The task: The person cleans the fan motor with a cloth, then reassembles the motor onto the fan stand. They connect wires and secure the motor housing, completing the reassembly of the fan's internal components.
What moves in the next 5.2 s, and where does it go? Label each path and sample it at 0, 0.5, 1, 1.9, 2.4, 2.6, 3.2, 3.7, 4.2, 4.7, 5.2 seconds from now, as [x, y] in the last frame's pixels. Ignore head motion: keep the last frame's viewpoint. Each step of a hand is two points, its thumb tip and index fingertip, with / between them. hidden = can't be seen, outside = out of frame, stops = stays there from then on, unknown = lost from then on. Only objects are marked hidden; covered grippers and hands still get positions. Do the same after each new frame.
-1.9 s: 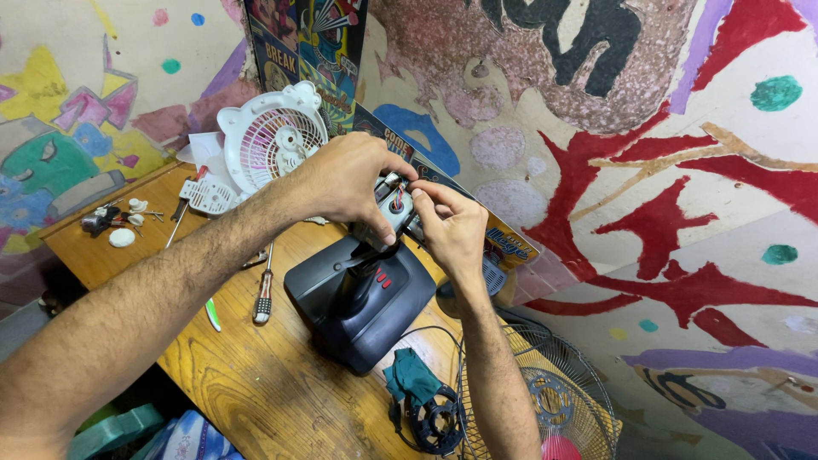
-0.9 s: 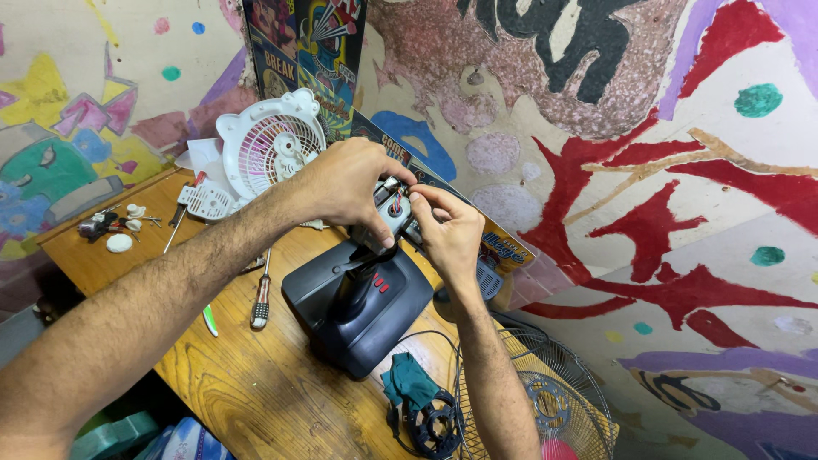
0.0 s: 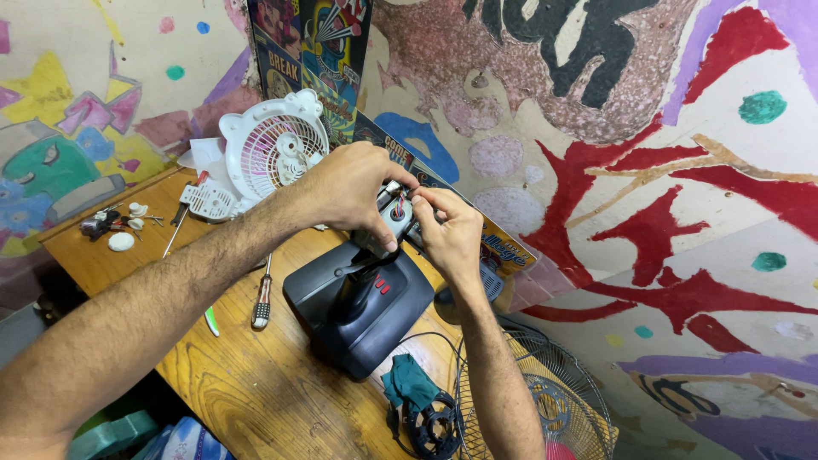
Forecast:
silver fan motor: [394, 213] [394, 213] [393, 213] [391, 201] [385, 206] [387, 213] [380, 230] stops
long metal bolt: hidden hidden hidden hidden hidden hidden hidden [401, 387] [399, 426] [398, 458] [402, 454]
left hand: [387, 253]/[409, 188] [386, 252]/[409, 186] [388, 253]/[409, 187] [391, 245]/[402, 151] [369, 244]/[381, 176] [361, 242]/[366, 198] [331, 326]/[330, 315] [381, 401]/[384, 391] [390, 443]/[393, 435] outside/[396, 453] [396, 446]/[399, 438]
right hand: [419, 198]/[417, 190] [418, 200]/[417, 192] [417, 197]/[416, 190] [424, 192]/[421, 183] [431, 206]/[431, 196] [431, 222]/[433, 211] [405, 302]/[408, 289] [411, 386]/[415, 377] [426, 440]/[432, 431] outside/[453, 459] outside

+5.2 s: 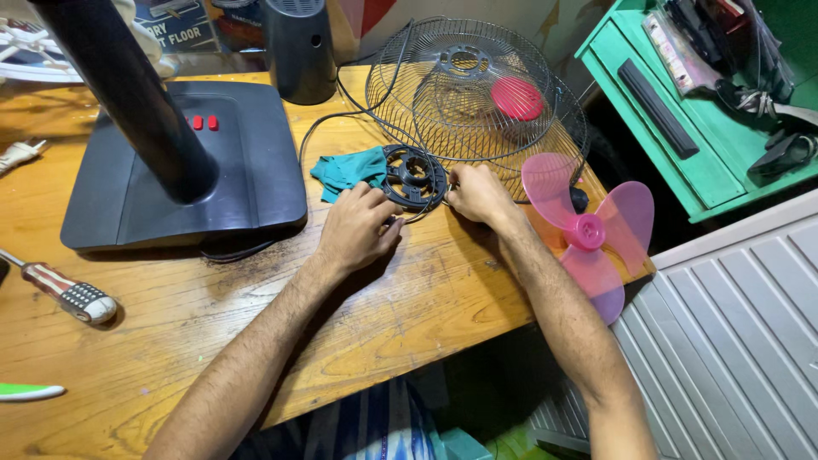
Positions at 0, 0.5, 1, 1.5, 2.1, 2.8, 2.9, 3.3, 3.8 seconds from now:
teal cloth: [348, 171] [368, 173] [353, 175] [312, 178] [317, 231] stops
long metal bolt: [412, 220] hidden hidden hidden [332, 91] [317, 90] [314, 90] [303, 90] [302, 89]
left hand: [400, 222]/[394, 214] [359, 185]/[357, 173] [355, 142]/[356, 124] [318, 114]/[326, 116] [356, 160]/[349, 135] [307, 98]/[295, 99] [300, 87]/[287, 101] [287, 77]/[280, 99] [283, 76]/[277, 104]
right hand: [449, 193]/[453, 182] [454, 171]/[463, 161] [378, 139]/[377, 131] [332, 123]/[332, 113] [345, 95]/[335, 82] [323, 100]/[314, 95] [314, 102]/[307, 91] [323, 96]/[316, 78] [318, 108]/[313, 82]

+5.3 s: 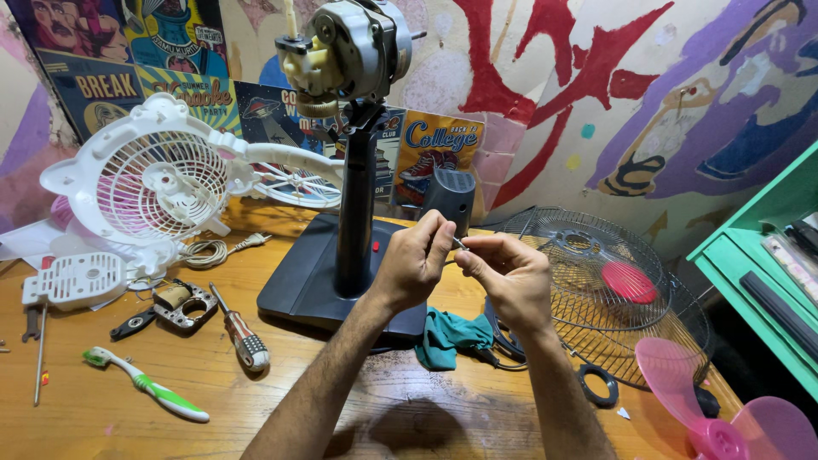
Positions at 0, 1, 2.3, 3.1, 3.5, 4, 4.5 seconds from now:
long metal bolt: [460, 243] [468, 226] hidden [467, 248] [449, 234] [364, 136] [367, 105]
small metal nut: hidden hidden hidden [470, 245] [484, 228] [409, 160] [388, 105]
left hand: [453, 227]/[444, 242] [454, 231]/[461, 223] [448, 248]/[458, 241] [460, 257]/[465, 241] [442, 248]/[442, 232] [357, 149]/[358, 136] [350, 130]/[360, 108]
right hand: [460, 256]/[464, 240] [463, 241]/[475, 232] [463, 257]/[457, 238] [474, 250]/[473, 239] [488, 235]/[490, 217] [417, 167]/[413, 157] [392, 108]/[390, 101]

